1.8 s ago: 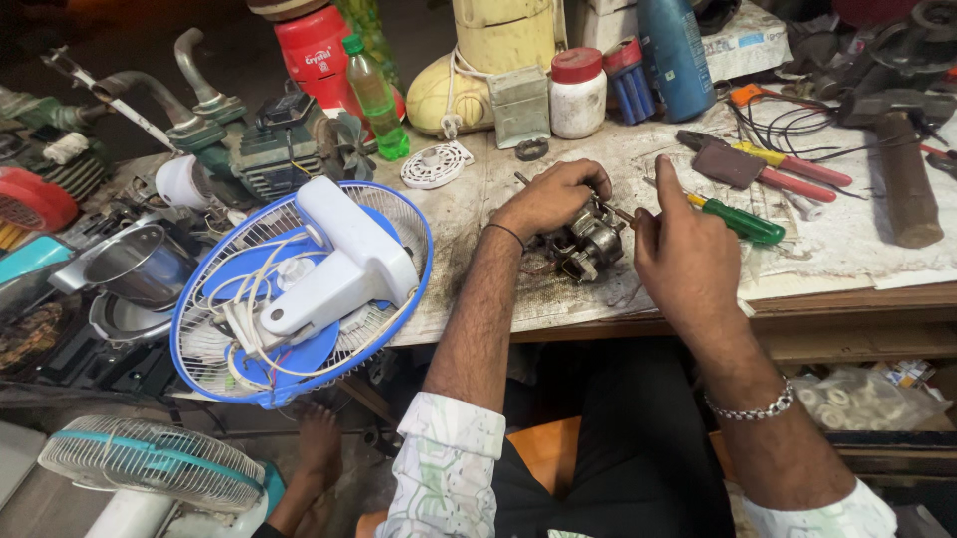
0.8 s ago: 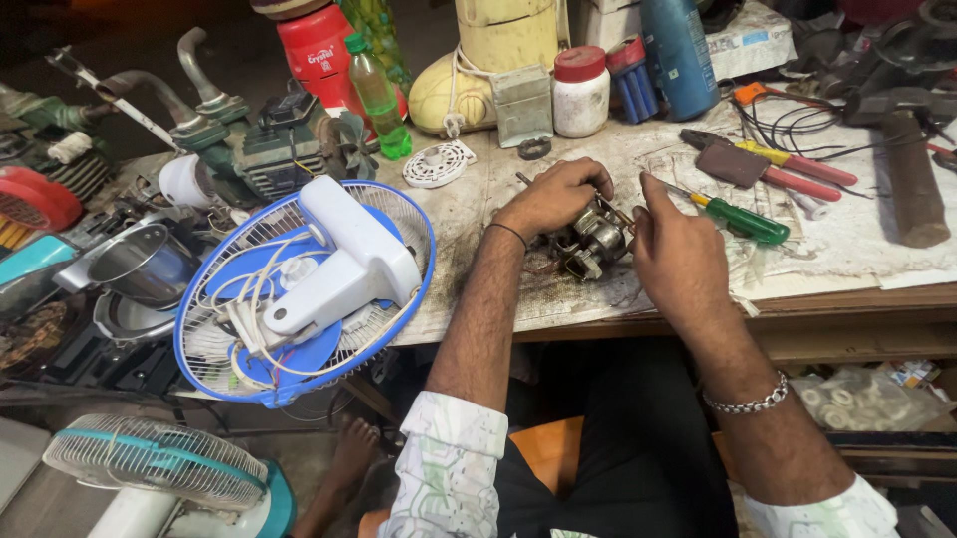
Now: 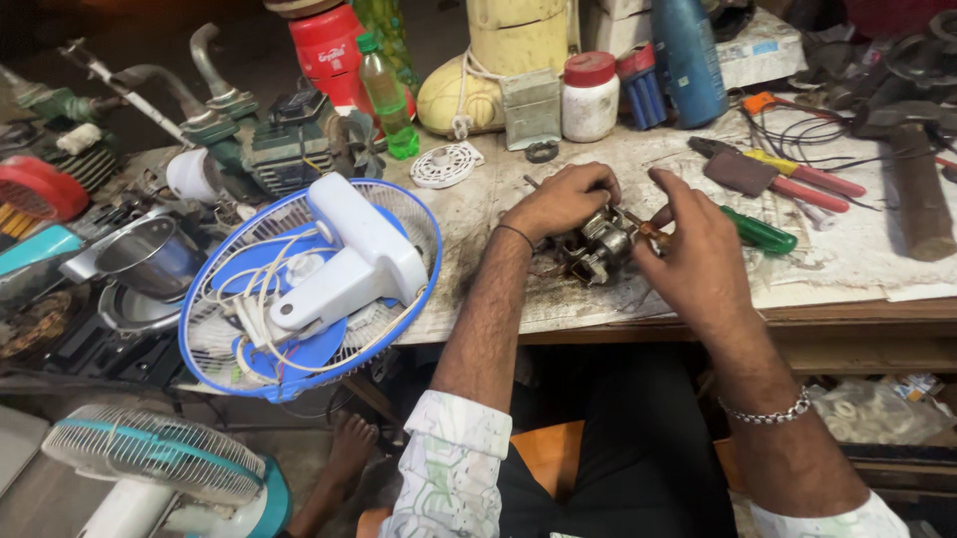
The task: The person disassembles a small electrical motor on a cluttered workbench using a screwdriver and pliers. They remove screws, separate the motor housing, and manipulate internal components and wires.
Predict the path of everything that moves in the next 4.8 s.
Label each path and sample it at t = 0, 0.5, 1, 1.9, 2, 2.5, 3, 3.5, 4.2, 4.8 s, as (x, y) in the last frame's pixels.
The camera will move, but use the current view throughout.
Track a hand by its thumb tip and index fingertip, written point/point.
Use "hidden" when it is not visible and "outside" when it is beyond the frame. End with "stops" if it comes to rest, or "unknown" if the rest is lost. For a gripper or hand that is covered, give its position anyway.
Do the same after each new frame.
left hand: (606, 197)/(612, 199) (612, 198)/(620, 198) (617, 204)/(627, 200) (615, 204)/(624, 200) (615, 204)/(625, 198) (602, 202)/(621, 200) (613, 204)/(617, 200) (609, 204)/(617, 198) (602, 205)/(616, 201) (607, 202)/(622, 182)
right hand: (638, 237)/(657, 167) (643, 233)/(654, 172) (640, 238)/(651, 178) (642, 227)/(653, 183) (636, 236)/(649, 180) (639, 232)/(649, 175) (645, 234)/(661, 176) (643, 231)/(657, 179) (640, 223)/(657, 177) (639, 228)/(649, 205)

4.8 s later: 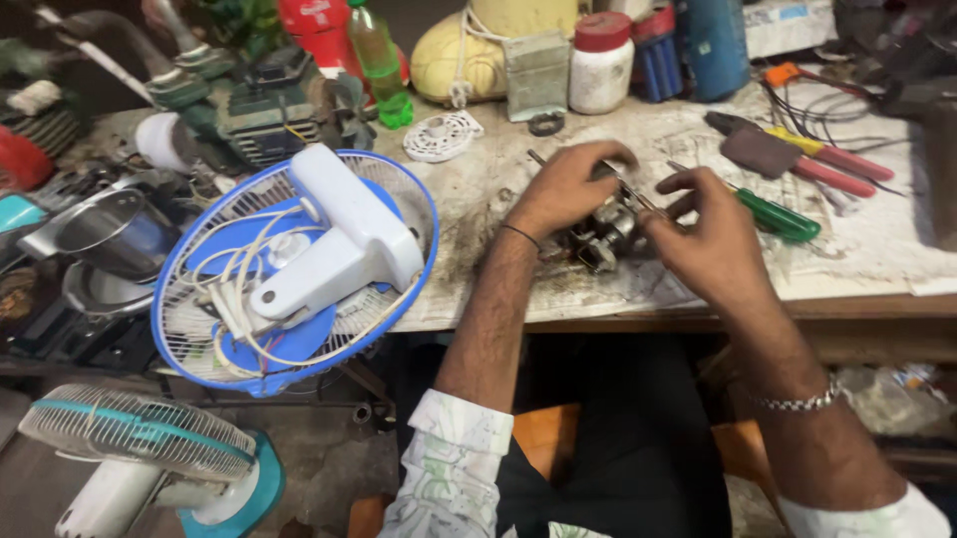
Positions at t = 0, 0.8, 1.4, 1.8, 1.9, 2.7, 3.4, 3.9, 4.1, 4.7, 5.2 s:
small metal electric motor: (598, 227) (593, 215) (599, 212) (604, 211) (604, 209) (601, 210) (592, 212) (596, 212) stops
green-handled screwdriver: (763, 209) (763, 209) (763, 209) (763, 209) (763, 209) (765, 177) (720, 250) (718, 242) (712, 239) (692, 235) (696, 238)
small amber tester screwdriver: (646, 205) (639, 212) (652, 207) (649, 201) (658, 198) (718, 192) (777, 186) stops
left hand: (616, 180)/(633, 160) (627, 240)/(614, 170) (627, 235)/(615, 171) (629, 238)/(615, 175) (631, 241)/(617, 173) (665, 231)/(611, 165) (650, 230)/(608, 170) (644, 224)/(611, 169) (644, 224)/(609, 169) (645, 221)/(610, 169) (652, 220)/(615, 174)
right hand: (650, 211)/(662, 186) (651, 230)/(650, 194) (651, 218)/(650, 191) (650, 210)/(635, 181) (653, 209)/(640, 185) (738, 196)/(751, 169) (687, 260)/(690, 223) (690, 258)/(672, 221) (685, 241)/(676, 213) (686, 253)/(665, 217) (682, 251)/(677, 212)

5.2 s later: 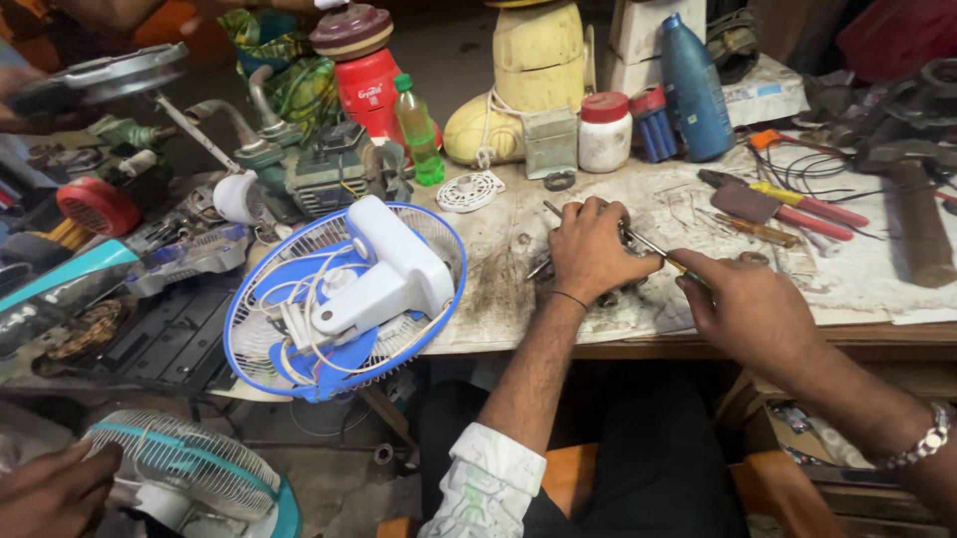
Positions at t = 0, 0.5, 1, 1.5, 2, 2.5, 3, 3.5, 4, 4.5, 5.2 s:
green-handled screwdriver: (685, 272) (683, 274) (694, 278) (701, 228) stops
left hand: (655, 262)/(621, 224) (659, 263)/(623, 222) (656, 264)/(624, 222) (653, 226)/(597, 178) (568, 208)/(569, 202) (566, 205)/(563, 217) (586, 155)/(580, 155) (635, 187)/(620, 192) (659, 290)/(642, 216) (646, 293)/(625, 210) (648, 290)/(621, 214)
right hand: (683, 288)/(676, 254) (699, 304)/(674, 266) (685, 289)/(672, 251) (711, 256)/(712, 218) (709, 251)/(714, 240) (695, 251)/(712, 240) (693, 251)/(711, 240) (679, 253)/(692, 217) (697, 259)/(694, 248) (706, 260)/(725, 270) (708, 251)/(719, 284)

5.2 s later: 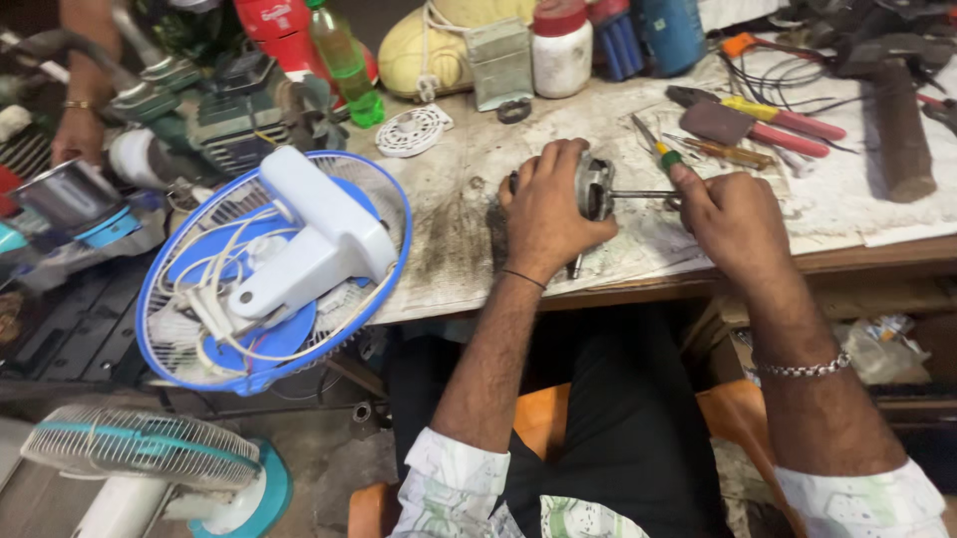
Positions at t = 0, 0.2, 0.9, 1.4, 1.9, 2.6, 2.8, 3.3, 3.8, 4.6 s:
right hand: (675, 178)/(686, 213) (670, 202)/(683, 192) (668, 207)/(683, 194) (666, 178)/(677, 219) (661, 182)/(679, 214) (662, 188)/(682, 228) (654, 195)/(668, 206) (656, 191)/(673, 199) (659, 192)/(675, 198) (663, 185)/(676, 208)

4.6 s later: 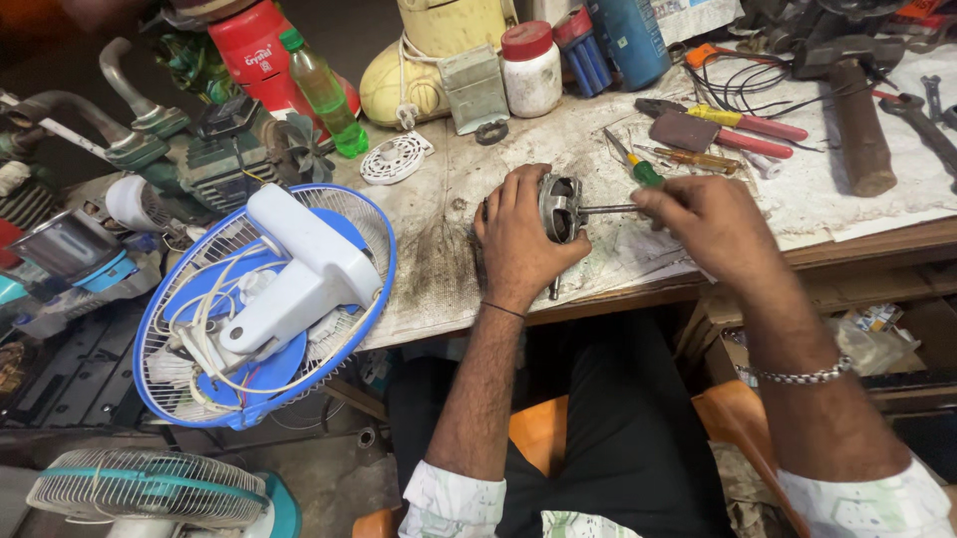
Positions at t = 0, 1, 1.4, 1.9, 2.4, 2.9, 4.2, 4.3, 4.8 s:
right hand: (636, 196)/(653, 216) (635, 214)/(644, 196) (638, 194)/(650, 214) (627, 220)/(644, 205) (627, 209)/(643, 216) (630, 213)/(649, 204) (634, 198)/(651, 209) (638, 188)/(657, 225) (632, 202)/(648, 209)

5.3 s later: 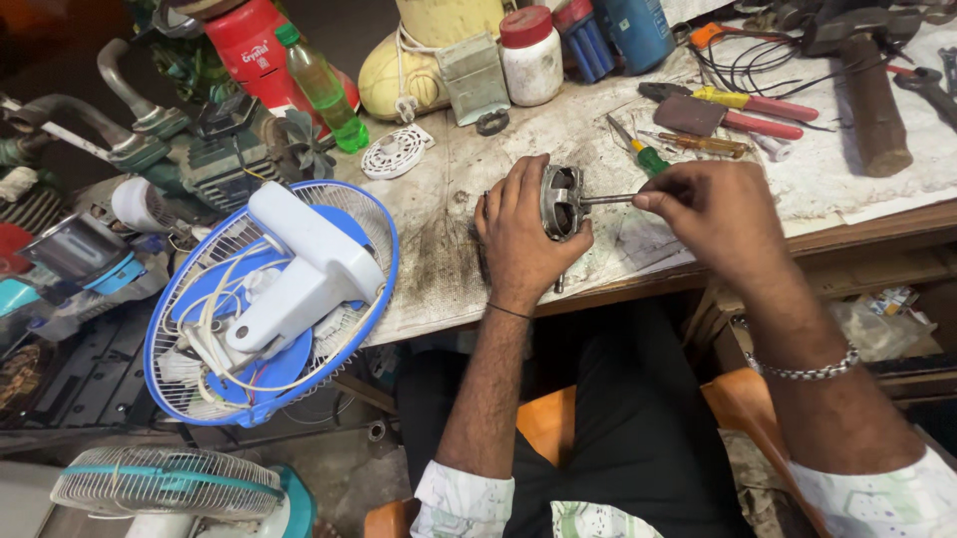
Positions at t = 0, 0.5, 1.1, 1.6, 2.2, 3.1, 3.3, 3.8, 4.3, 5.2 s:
small metal electric motor: (547, 203) (549, 198) (559, 196) (566, 199) (568, 199) (578, 202) (580, 201) (582, 204) (574, 202) (574, 202)
left hand: (587, 230)/(541, 156) (571, 224)/(502, 161) (508, 203)/(493, 201) (515, 200)/(490, 199) (523, 225)/(491, 191) (545, 252)/(513, 225) (546, 247)/(535, 242) (551, 251)/(543, 241) (543, 251)/(536, 241) (542, 249)/(535, 242)
right hand: (638, 201)/(652, 192) (641, 178)/(665, 215) (632, 224)/(643, 204) (642, 210)/(646, 206) (644, 231)/(668, 215) (653, 229)/(669, 218) (652, 226)/(663, 214) (651, 232)/(668, 220) (657, 218)/(660, 208) (653, 217)/(663, 209)

